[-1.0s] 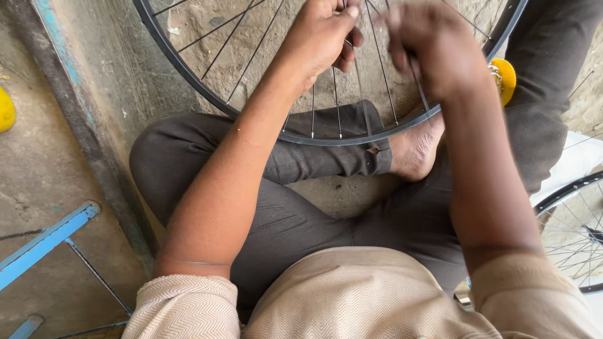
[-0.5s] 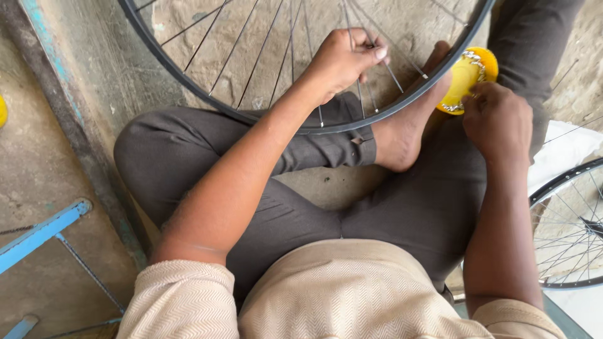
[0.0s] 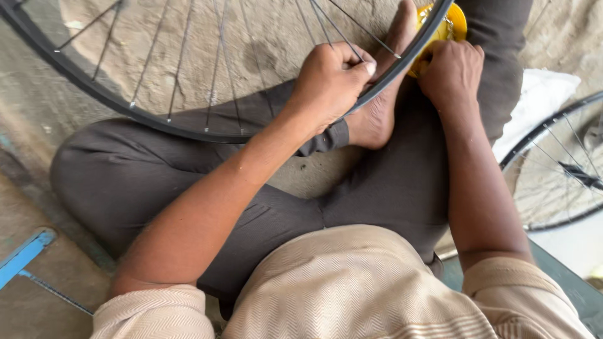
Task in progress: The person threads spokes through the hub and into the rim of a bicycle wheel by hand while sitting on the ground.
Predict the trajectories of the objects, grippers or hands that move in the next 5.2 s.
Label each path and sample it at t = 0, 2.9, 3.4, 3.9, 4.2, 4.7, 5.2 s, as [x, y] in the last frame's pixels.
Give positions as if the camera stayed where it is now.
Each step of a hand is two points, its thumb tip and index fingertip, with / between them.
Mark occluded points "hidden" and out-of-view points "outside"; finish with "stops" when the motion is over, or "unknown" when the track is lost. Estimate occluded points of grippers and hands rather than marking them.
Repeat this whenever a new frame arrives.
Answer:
black spoked bicycle wheel: [226, 33] outside outside outside outside outside outside
left hand: [373, 64]/[373, 67] [363, 69]/[362, 61] stops

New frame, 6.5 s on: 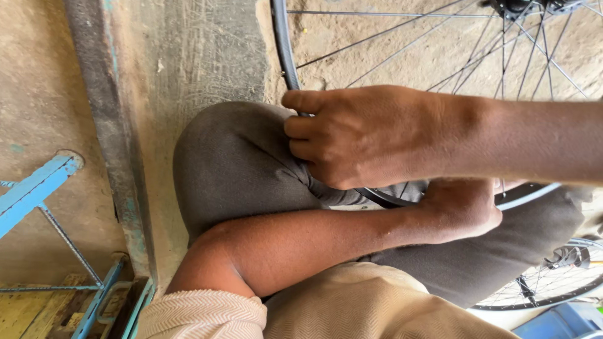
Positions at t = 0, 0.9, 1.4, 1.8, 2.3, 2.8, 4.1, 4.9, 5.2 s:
black spoked bicycle wheel: [490, 24] [463, 66] [434, 61] [419, 73] [420, 70] [427, 74] [462, 94] [407, 75] [404, 81]
left hand: [487, 207]/[488, 184] [484, 212]/[499, 183] [485, 211]/[509, 179] [478, 208]/[491, 192] [481, 210]/[485, 202] [477, 206]/[493, 192] [459, 190]/[463, 170] [465, 184]/[469, 168] [464, 186]/[465, 171]
right hand: [346, 157]/[354, 147] [323, 170]/[318, 151] [330, 172]/[344, 152] [330, 164]/[322, 143] [323, 158]/[320, 144] [335, 156]/[319, 133] [496, 191]/[501, 188] [515, 190]/[515, 194] [445, 219]/[449, 216]

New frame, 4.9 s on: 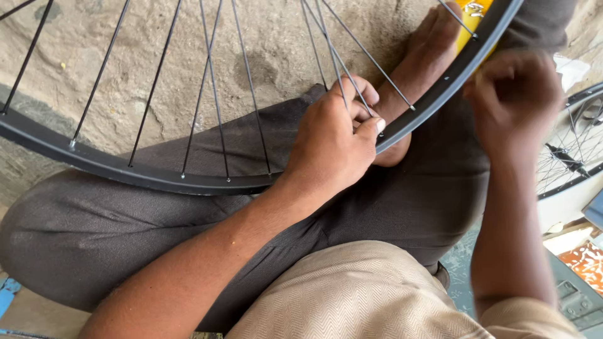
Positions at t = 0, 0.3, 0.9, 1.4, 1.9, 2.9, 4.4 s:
black spoked bicycle wheel: [217, 52] [220, 60] [219, 66] [215, 58] [215, 66] [219, 56] [247, 16]
left hand: [375, 120]/[371, 99] [377, 123]/[369, 105] [377, 129]/[369, 112] [375, 129]/[367, 111] [375, 126]/[367, 108] [375, 126]/[368, 107] [403, 133]/[385, 106]
right hand: [477, 77]/[479, 82] [396, 161]/[396, 158] [386, 150]/[402, 148] [377, 150]/[393, 152] [379, 145]/[408, 136] [381, 150]/[406, 142] [392, 144]/[419, 139]

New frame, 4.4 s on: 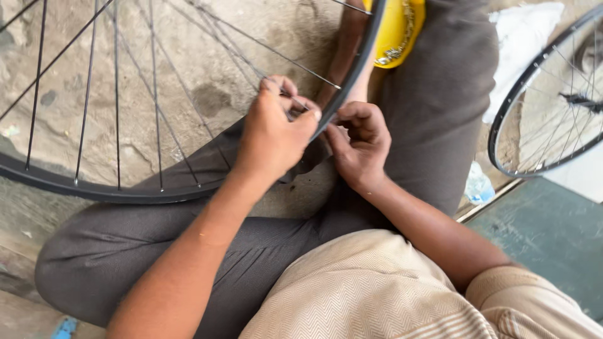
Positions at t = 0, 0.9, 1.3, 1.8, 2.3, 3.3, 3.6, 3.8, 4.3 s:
black spoked bicycle wheel: [151, 52] outside outside outside outside [174, 50] [201, 73] [205, 77] [201, 74]
small silver spoke nipple: hidden hidden hidden [356, 99] [360, 97] [348, 127] [346, 136] hidden hidden
left hand: [318, 107]/[296, 90] [323, 106]/[301, 86] [329, 104]/[307, 88] [327, 100]/[301, 83] [336, 106]/[303, 84] [326, 102]/[324, 100] [332, 104]/[328, 102] [331, 103]/[326, 103] [328, 103]/[323, 103]
right hand: [329, 123]/[347, 111] [393, 45]/[396, 46] [404, 39]/[409, 37] [374, 83]/[370, 84] [385, 88]/[376, 89] [355, 133]/[349, 131] [350, 133]/[348, 129] [350, 130]/[356, 126] [348, 132]/[359, 132]

